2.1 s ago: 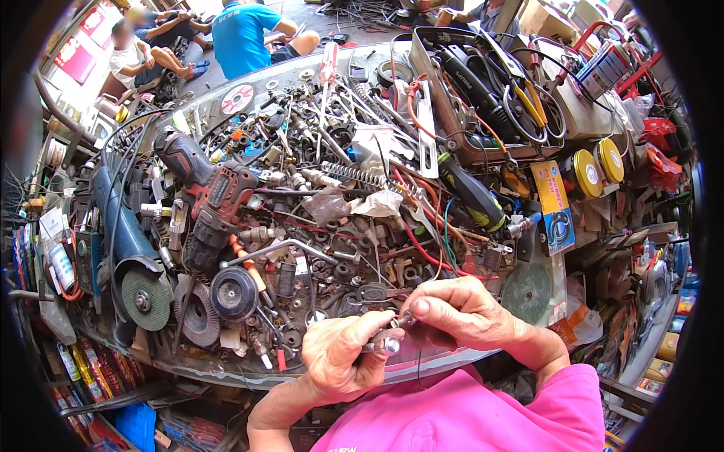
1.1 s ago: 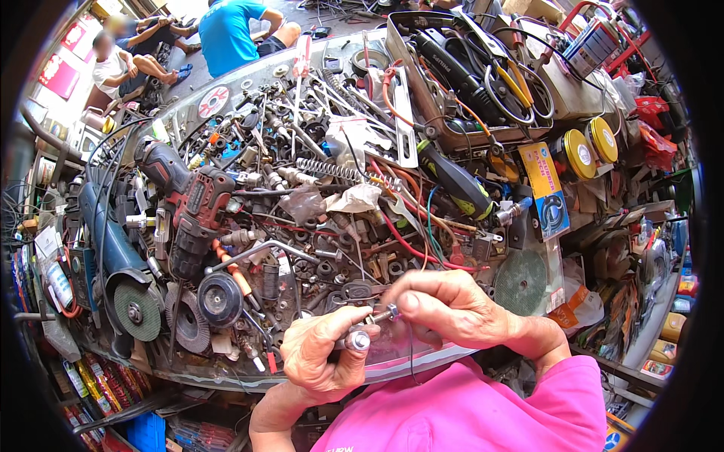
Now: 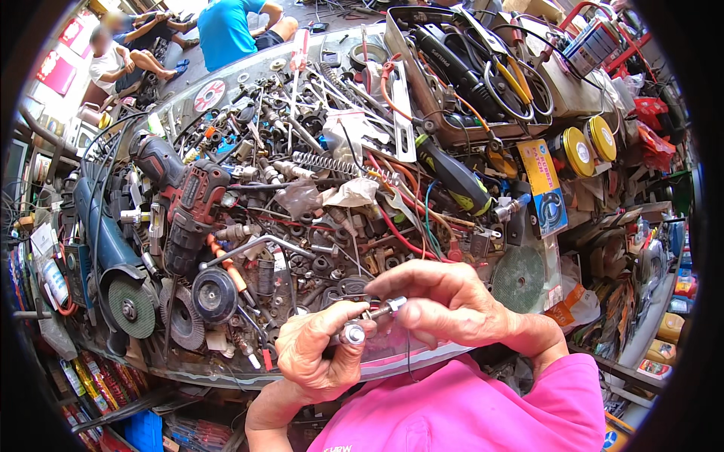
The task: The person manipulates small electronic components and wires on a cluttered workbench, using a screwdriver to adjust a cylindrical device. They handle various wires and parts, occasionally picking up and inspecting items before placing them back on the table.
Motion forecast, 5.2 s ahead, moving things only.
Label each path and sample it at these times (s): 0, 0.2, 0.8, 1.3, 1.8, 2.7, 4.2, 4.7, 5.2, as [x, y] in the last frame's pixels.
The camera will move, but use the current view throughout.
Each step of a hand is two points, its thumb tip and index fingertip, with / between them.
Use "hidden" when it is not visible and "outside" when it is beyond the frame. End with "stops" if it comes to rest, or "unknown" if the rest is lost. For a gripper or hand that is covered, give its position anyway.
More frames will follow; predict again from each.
metal link rod with eye end: [372, 315] [374, 315] [237, 263] [245, 273] [298, 281] [315, 284] [352, 287] [354, 296] [349, 295]
short steel bolt: hidden hidden hidden hidden [326, 271] [352, 287] hidden [337, 267] [336, 265]
left hand: [371, 323]/[360, 300] [371, 321]/[360, 299] [249, 260]/[253, 259] [277, 272]/[261, 265] [314, 281]/[312, 264] [345, 290]/[345, 273] [358, 287]/[354, 272] [364, 294]/[351, 287] [370, 297]/[363, 279]
right hand: [399, 311]/[377, 301] [397, 313]/[382, 293] [339, 271]/[339, 259] [337, 250]/[338, 238] [336, 298]/[339, 269] [369, 285]/[353, 269] [374, 261]/[370, 275] [370, 276]/[373, 274] [370, 279]/[378, 270]

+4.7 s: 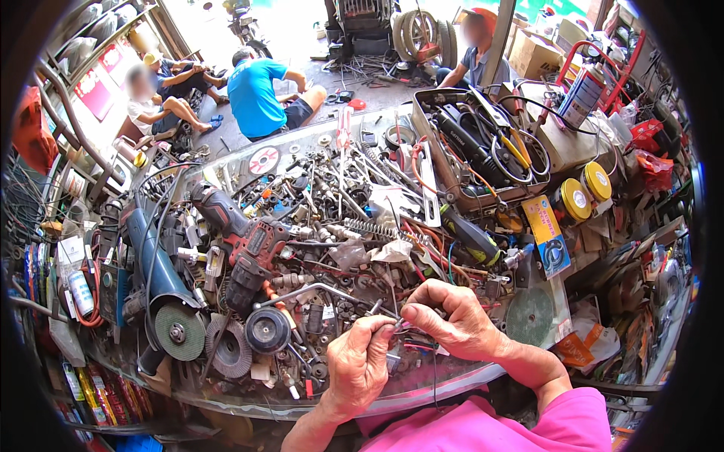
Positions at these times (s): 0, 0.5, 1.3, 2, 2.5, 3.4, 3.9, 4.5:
left hand: [399, 330]/[388, 324] [403, 333]/[398, 317] [397, 328]/[394, 314] [397, 326]/[390, 323] [402, 326]/[390, 318] [399, 326]/[398, 311] [403, 331]/[398, 319] [400, 333]/[402, 323]
right hand: [405, 313]/[406, 314] [405, 316]/[410, 311] [409, 308]/[414, 311] [409, 308]/[411, 306] [415, 293]/[421, 291] [419, 306]/[407, 305] [406, 322]/[405, 310] [411, 329]/[417, 323]

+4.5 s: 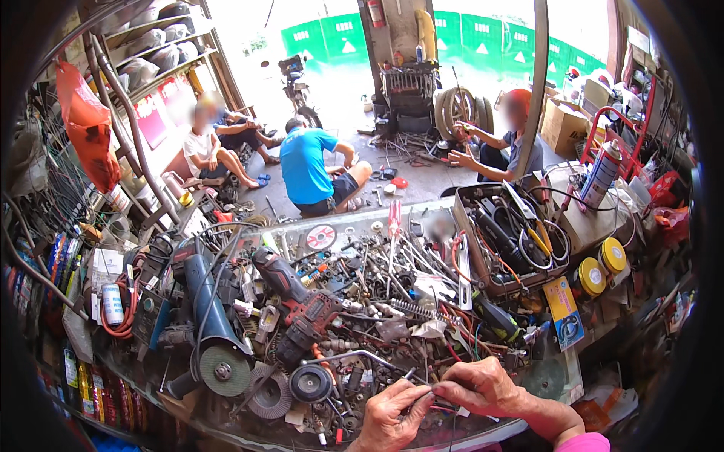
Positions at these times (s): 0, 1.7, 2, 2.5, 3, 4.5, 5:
metal link rod with eye end: [419, 395] [358, 362] [360, 361] [379, 366] [408, 380] [416, 391] [373, 375]
small metal bushing: hidden hidden hidden hidden [446, 351] [434, 382] [438, 355]
left hand: [427, 394]/[429, 386] [358, 370]/[365, 354] [361, 369]/[368, 355] [381, 372]/[387, 362] [410, 384]/[415, 375] [420, 398]/[421, 381] [381, 377]/[375, 368]
right hand: [437, 390]/[442, 387] [438, 385]/[430, 365] [438, 384]/[427, 367] [426, 375]/[432, 362] [453, 355]/[442, 348] [435, 393]/[432, 377] [434, 363]/[438, 349]

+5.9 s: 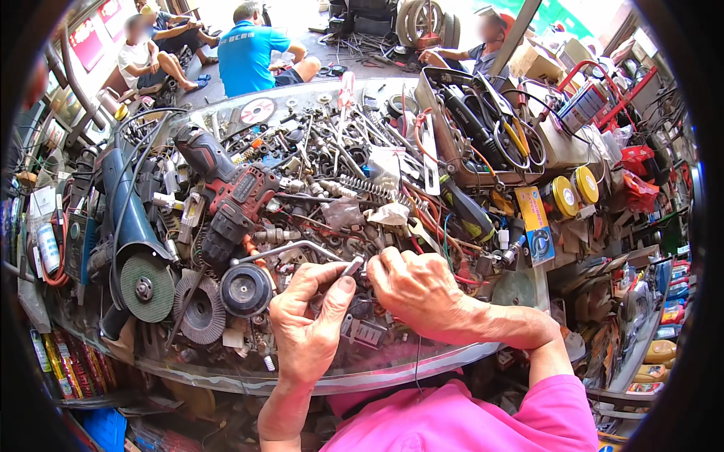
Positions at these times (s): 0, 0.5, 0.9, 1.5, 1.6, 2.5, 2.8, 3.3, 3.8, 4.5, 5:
metal link rod with eye end: [345, 275] [355, 277] [345, 268] [351, 279] [354, 280] [355, 285] [358, 292] [378, 296] [374, 304] [389, 297] [369, 282]
small silver nut: hidden hidden hidden hidden hidden hidden [395, 280] [394, 281] [399, 285] [405, 289] [382, 266]
left hand: [349, 282]/[348, 266] [359, 283]/[357, 271] [346, 276]/[345, 259] [357, 282]/[356, 271] [359, 285]/[358, 274] [362, 287]/[362, 277] [373, 294]/[370, 280] [385, 307]/[389, 290] [390, 310]/[391, 288] [387, 307]/[387, 285] [369, 294]/[361, 275]
right hand: [386, 283]/[386, 269] [406, 256]/[406, 247] [390, 289]/[384, 275] [389, 290]/[375, 270] [389, 292]/[374, 272] [396, 286]/[401, 266] [397, 290]/[400, 269] [400, 298]/[397, 273] [394, 299]/[401, 277] [401, 313]/[404, 275] [426, 363]/[379, 286]

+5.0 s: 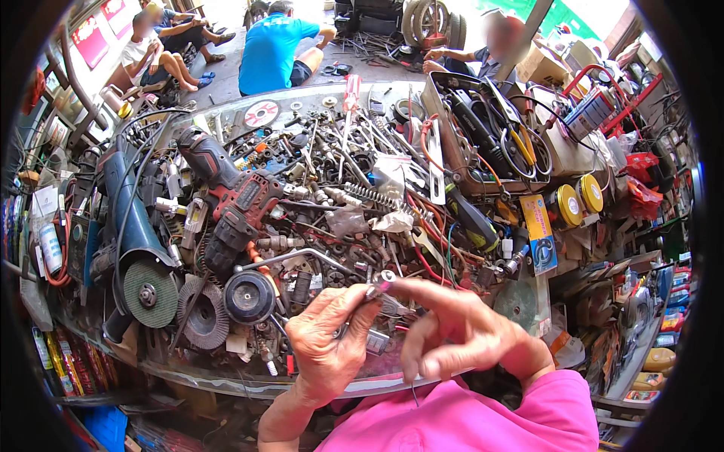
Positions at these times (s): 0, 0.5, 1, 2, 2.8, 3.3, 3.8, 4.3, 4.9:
metal link rod with eye end: [374, 292] [348, 283] [359, 277] [344, 271] [342, 272] [334, 266] stops
small silver nut: [387, 276] [351, 266] hidden hidden hidden hidden hidden hidden hidden
left hand: [374, 303]/[366, 285] [357, 297]/[348, 285] [348, 292]/[344, 279] [330, 288]/[327, 271] [334, 287]/[326, 271] [327, 289]/[321, 267] [326, 284]/[324, 268] [330, 292]/[324, 269] [330, 289]/[326, 272]
right hand: [428, 376]/[384, 297] [438, 394]/[393, 302] [365, 183]/[373, 183] [310, 110]/[308, 105] [359, 132]/[343, 134] [388, 143]/[379, 137] [331, 141]/[305, 146] [361, 156]/[345, 159] [305, 155]/[308, 147]

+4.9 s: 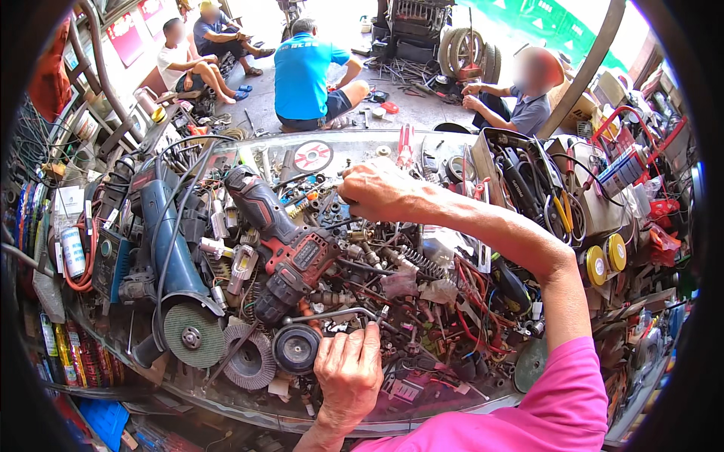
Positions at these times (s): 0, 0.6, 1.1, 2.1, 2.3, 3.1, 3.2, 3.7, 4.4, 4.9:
metal link rod with eye end: [381, 316] [381, 318] [382, 318] hidden hidden [371, 335] stops
dark metal washer: hidden hidden hidden [385, 338] [378, 342] [418, 367] [410, 376] [379, 374] stops
left hand: [373, 342]/[372, 328] [374, 346]/[371, 325] [375, 346]/[372, 325] [383, 356]/[385, 336] [372, 359]/[382, 340] [404, 381]/[399, 361] [410, 389]/[406, 371] [378, 380]/[372, 372] [374, 377]/[370, 364] [375, 379]/[370, 365]
right hand: [355, 206]/[358, 197] [360, 215]/[356, 207] [359, 212]/[359, 204] [411, 357]/[401, 347] [409, 361]/[396, 349] [427, 376]/[419, 354] [418, 388]/[413, 367] [374, 310]/[385, 306] [381, 309]/[384, 299] [387, 309]/[384, 301]

